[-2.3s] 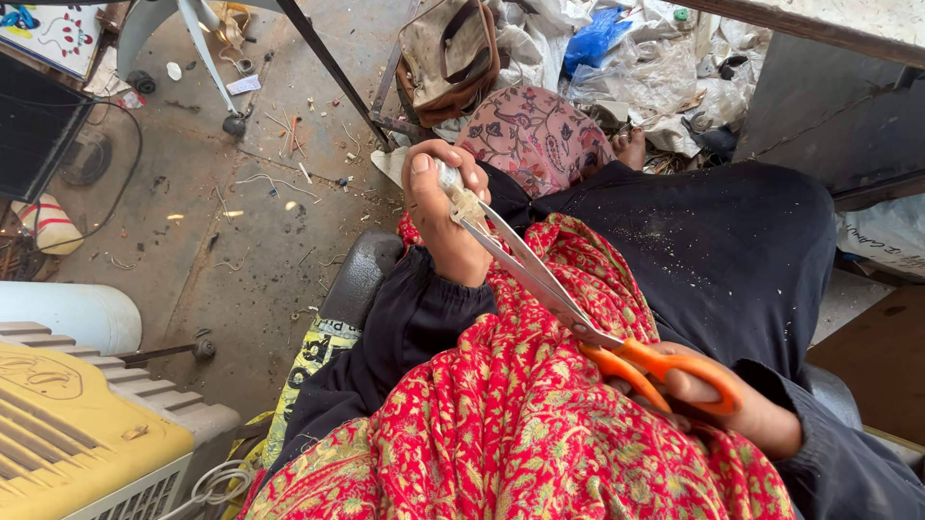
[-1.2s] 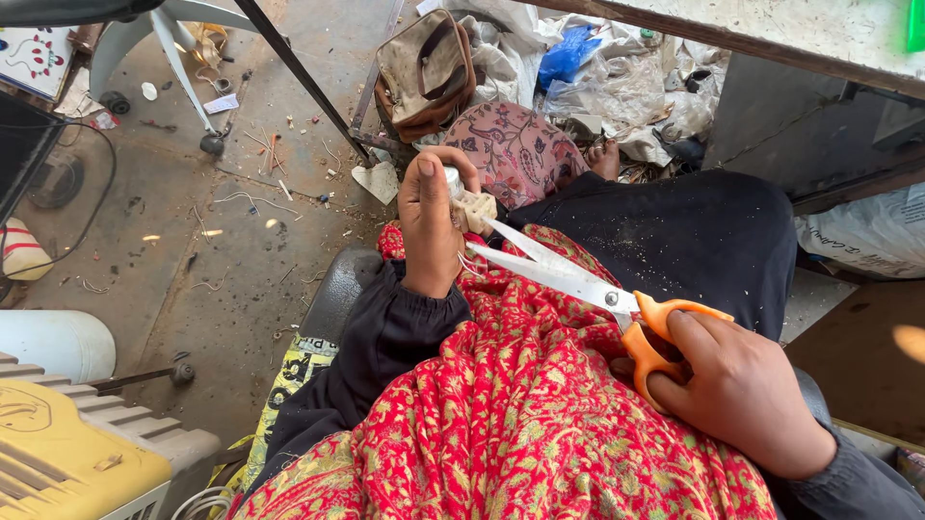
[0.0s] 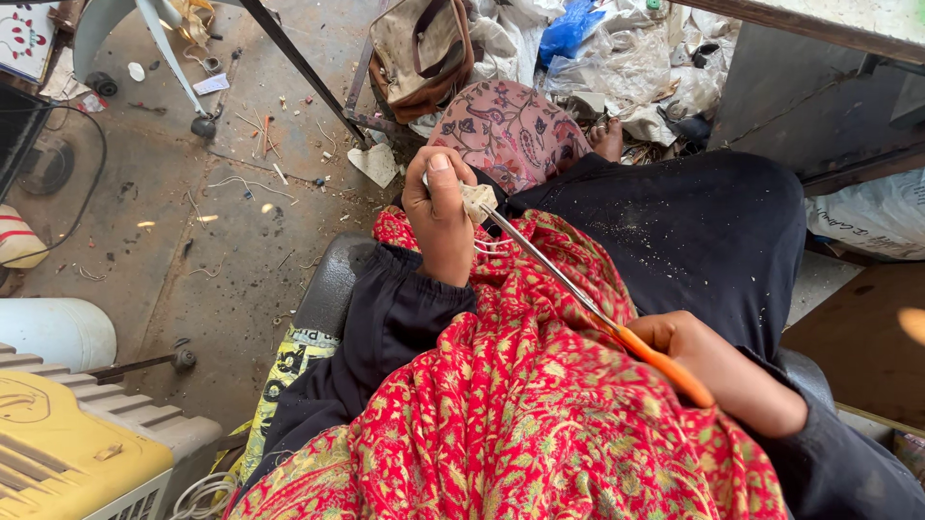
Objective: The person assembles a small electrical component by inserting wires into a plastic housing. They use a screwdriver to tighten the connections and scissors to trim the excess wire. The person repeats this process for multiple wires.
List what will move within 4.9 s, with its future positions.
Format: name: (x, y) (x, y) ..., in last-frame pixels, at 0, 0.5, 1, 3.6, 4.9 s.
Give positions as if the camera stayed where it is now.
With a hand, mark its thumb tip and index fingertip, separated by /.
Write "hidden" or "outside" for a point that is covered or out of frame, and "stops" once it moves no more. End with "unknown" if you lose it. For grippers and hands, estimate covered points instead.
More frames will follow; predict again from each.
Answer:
capacitor with wired plastic terminal block: (473, 199) (482, 198) (474, 199) (461, 189) outside
orange-handled scissors: (604, 319) (614, 273) (617, 280) outside outside
left hand: (437, 155)/(458, 169) (452, 162)/(465, 175) (449, 158)/(462, 173) (448, 181)/(459, 178) outside
right hand: (612, 367)/(606, 367) (614, 319)/(665, 312) (639, 342)/(644, 299) outside (650, 34)/outside

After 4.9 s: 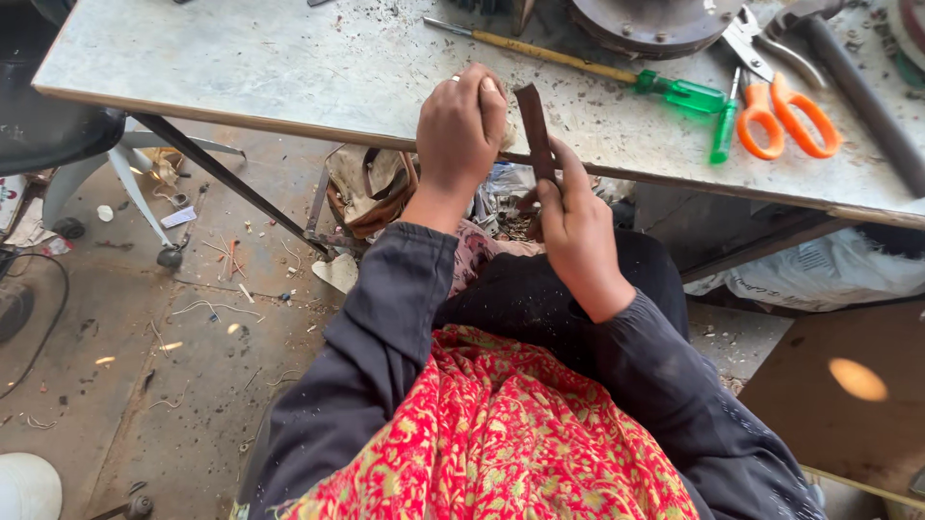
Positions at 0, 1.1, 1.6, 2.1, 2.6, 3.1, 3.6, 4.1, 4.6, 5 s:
capacitor with wired plastic terminal block: (504, 136) (508, 134) (482, 115) (513, 135) (515, 143) (518, 140) (530, 149) stops
flat rusty metal blade: (538, 142) (545, 116) (611, 135) (562, 140) (563, 125) (562, 100) (560, 117) (572, 112) (578, 99) (571, 107)
left hand: (491, 85)/(492, 92) (487, 77)/(492, 90) (451, 67)/(480, 92) (496, 94)/(501, 101) (497, 88)/(502, 97) (502, 86)/(506, 95) (513, 91)/(515, 100) (514, 89)/(502, 100) (513, 84)/(514, 100) (520, 90)/(510, 101)
right hand: (545, 187)/(555, 136) (527, 197)/(549, 140) (580, 211)/(587, 160) (541, 199)/(546, 166) (539, 186)/(558, 123) (544, 180)/(568, 116) (547, 182)/(573, 124) (552, 171)/(572, 115) (547, 177)/(575, 115) (546, 168)/(569, 109)

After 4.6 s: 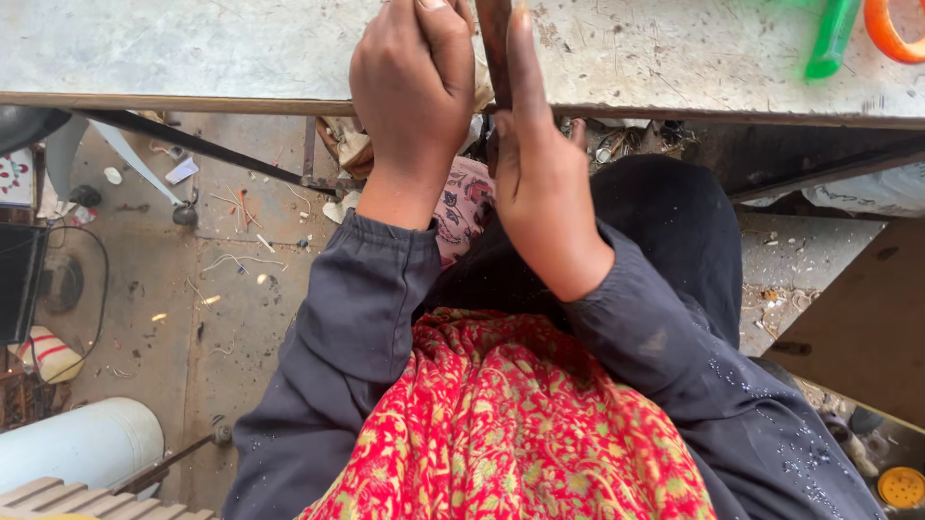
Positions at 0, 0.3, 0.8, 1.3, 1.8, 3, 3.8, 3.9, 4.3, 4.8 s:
capacitor with wired plastic terminal block: (481, 87) (481, 89) (482, 84) (483, 79) (412, 102) (357, 240) (344, 299) (352, 304) (369, 295) (341, 302)
flat rusty metal blade: (496, 51) (493, 56) (500, 80) (506, 78) (599, 52) (548, 113) stops
small green screwdriver: (832, 35) (832, 35) (832, 35) (832, 35) (832, 35) (832, 35) (816, 73) (814, 77) (854, 140) (854, 140)
long yellow-shaft screwdriver with green handle: outside outside outside outside outside outside outside outside outside (607, 59)
left hand: (435, 2)/(446, 23) (448, 8)/(442, 26) outside/(439, 23) outside/(437, 26) (341, 38)/(407, 56) (287, 208)/(360, 210) (297, 266)/(327, 263) (303, 266)/(333, 262) (330, 258)/(354, 254) (298, 266)/(325, 258)
right hand: (511, 134)/(534, 40) (510, 120)/(530, 27) (514, 141)/(539, 52) (514, 126)/(530, 33) (605, 94)/(611, 39) outside (836, 5)/outside (829, 15)/outside outside (728, 105)/(748, 81)

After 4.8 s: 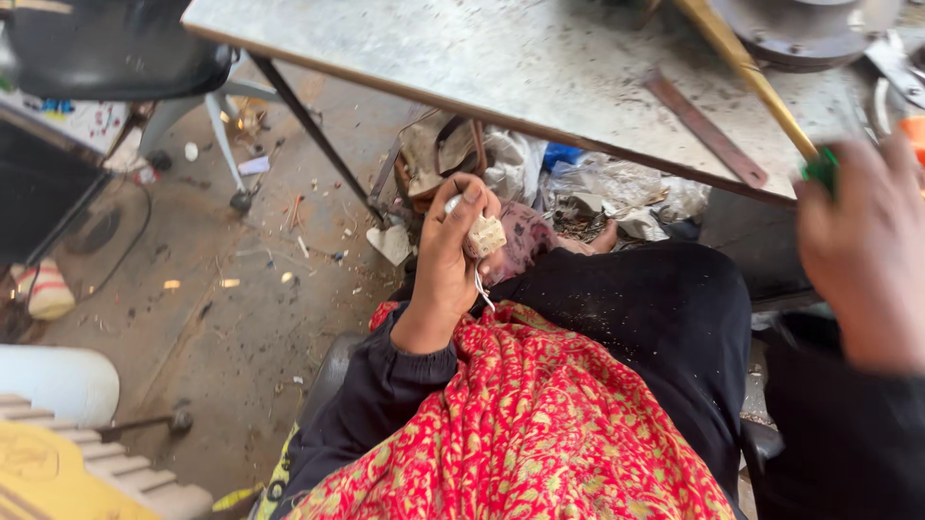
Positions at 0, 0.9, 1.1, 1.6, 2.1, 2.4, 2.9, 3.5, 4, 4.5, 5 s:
capacitor with wired plastic terminal block: (481, 234) (434, 235) (450, 236) (459, 238) (506, 264) (511, 279) (512, 294) (514, 288) (508, 322) (496, 351) hidden
small green screwdriver: outside outside outside (763, 254) (630, 315) (587, 342) (631, 372) (624, 365) (625, 368) (635, 387) (633, 390)
long yellow-shaft screwdriver with green handle: (773, 104) (774, 208) (838, 134) (826, 118) stops
left hand: (469, 190)/(480, 197) (415, 186)/(429, 202) (435, 180)/(446, 198) (443, 189)/(453, 205) (505, 221)/(509, 229) (510, 231)/(513, 236) (497, 247)/(497, 258) (493, 252)/(494, 261) (496, 289)/(488, 285) (518, 333)/(491, 318) (577, 332)/(543, 338)
right hand: (802, 188)/(819, 176) (769, 315)/(787, 265) (798, 191)/(818, 156) (852, 149)/(878, 138) (666, 357)/(646, 302) (619, 395)/(596, 333) (619, 397)/(594, 346) (610, 374)/(586, 338) (603, 379)/(589, 348) (624, 384)/(610, 375) (636, 414)/(599, 377)

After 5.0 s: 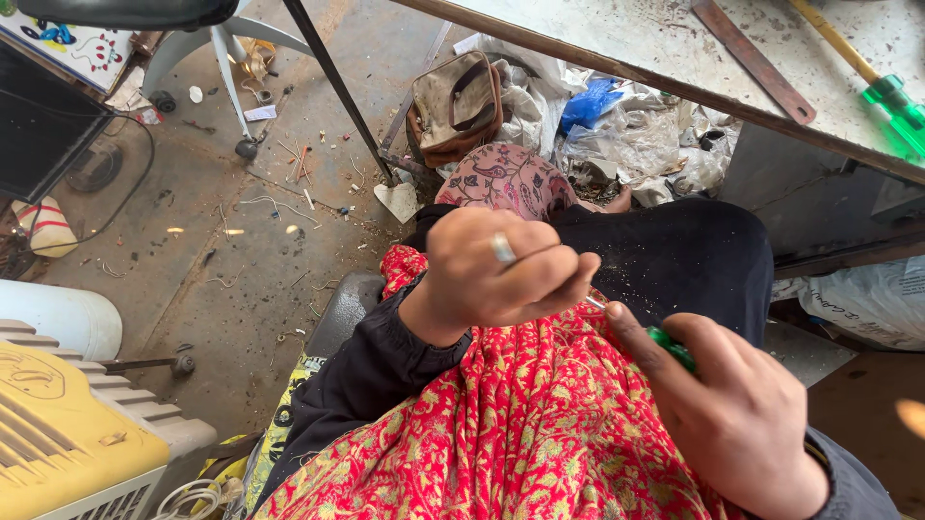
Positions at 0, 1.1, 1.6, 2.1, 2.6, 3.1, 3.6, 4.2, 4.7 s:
capacitor with wired plastic terminal block: hidden (577, 245) (592, 249) (588, 258) (585, 245) (579, 241) (562, 268) (565, 276) (578, 257)
small green screwdriver: (653, 335) (618, 301) (630, 308) (626, 316) (622, 297) (615, 285) (581, 350) (573, 329) (584, 309)
left hand: (603, 269)/(567, 273) (573, 195)/(582, 213) (594, 200)/(595, 213) (592, 214)/(588, 222) (585, 201)/(583, 214) (580, 196)/(574, 209) (565, 215)/(561, 227) (568, 223)/(564, 235) (578, 210)/(576, 219)
right hand: (649, 366)/(615, 325) (661, 380)/(643, 305) (674, 392)/(658, 313) (669, 399)/(650, 324) (655, 370)/(645, 307) (640, 356)/(635, 297) (613, 370)/(570, 327) (617, 385)/(599, 324) (618, 370)/(605, 306)

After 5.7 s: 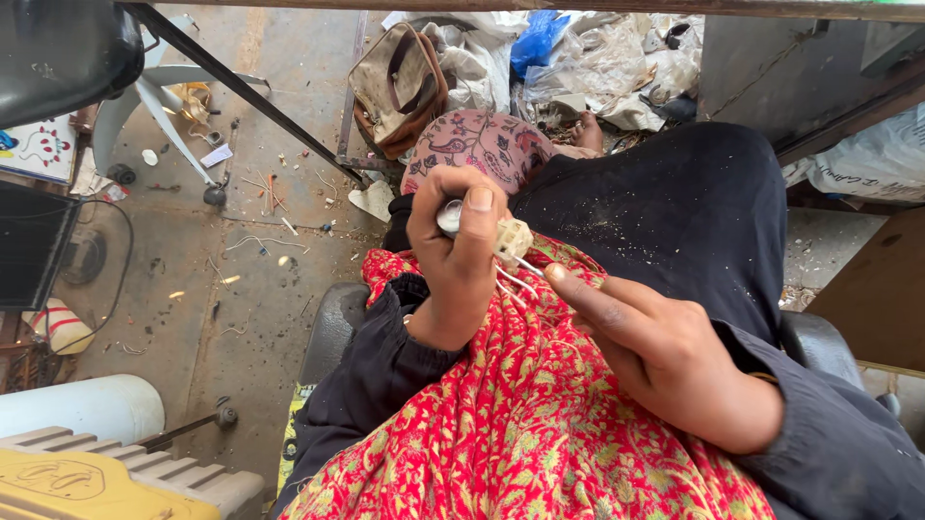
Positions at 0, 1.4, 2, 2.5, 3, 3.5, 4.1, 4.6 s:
capacitor with wired plastic terminal block: (502, 235) (500, 235) (500, 233) (484, 216) (507, 217) (520, 209) (521, 210) (565, 239)
small green screwdriver: (541, 273) (526, 271) (525, 270) (530, 276) (566, 278) (552, 247) (571, 257) (610, 261)
left hand: (488, 189)/(490, 202) (478, 179)/(493, 207) (474, 183)/(492, 207) (453, 167)/(472, 192) (489, 170)/(498, 193) (479, 160)/(515, 195) (479, 162)/(518, 187) (554, 177)/(568, 207)
right hand: (593, 332)/(558, 269) (576, 331)/(546, 271) (573, 318)/(536, 273) (579, 338)/(549, 272) (626, 346)/(589, 277) (594, 310)/(562, 242) (624, 320)/(593, 250) (666, 327)/(630, 256)

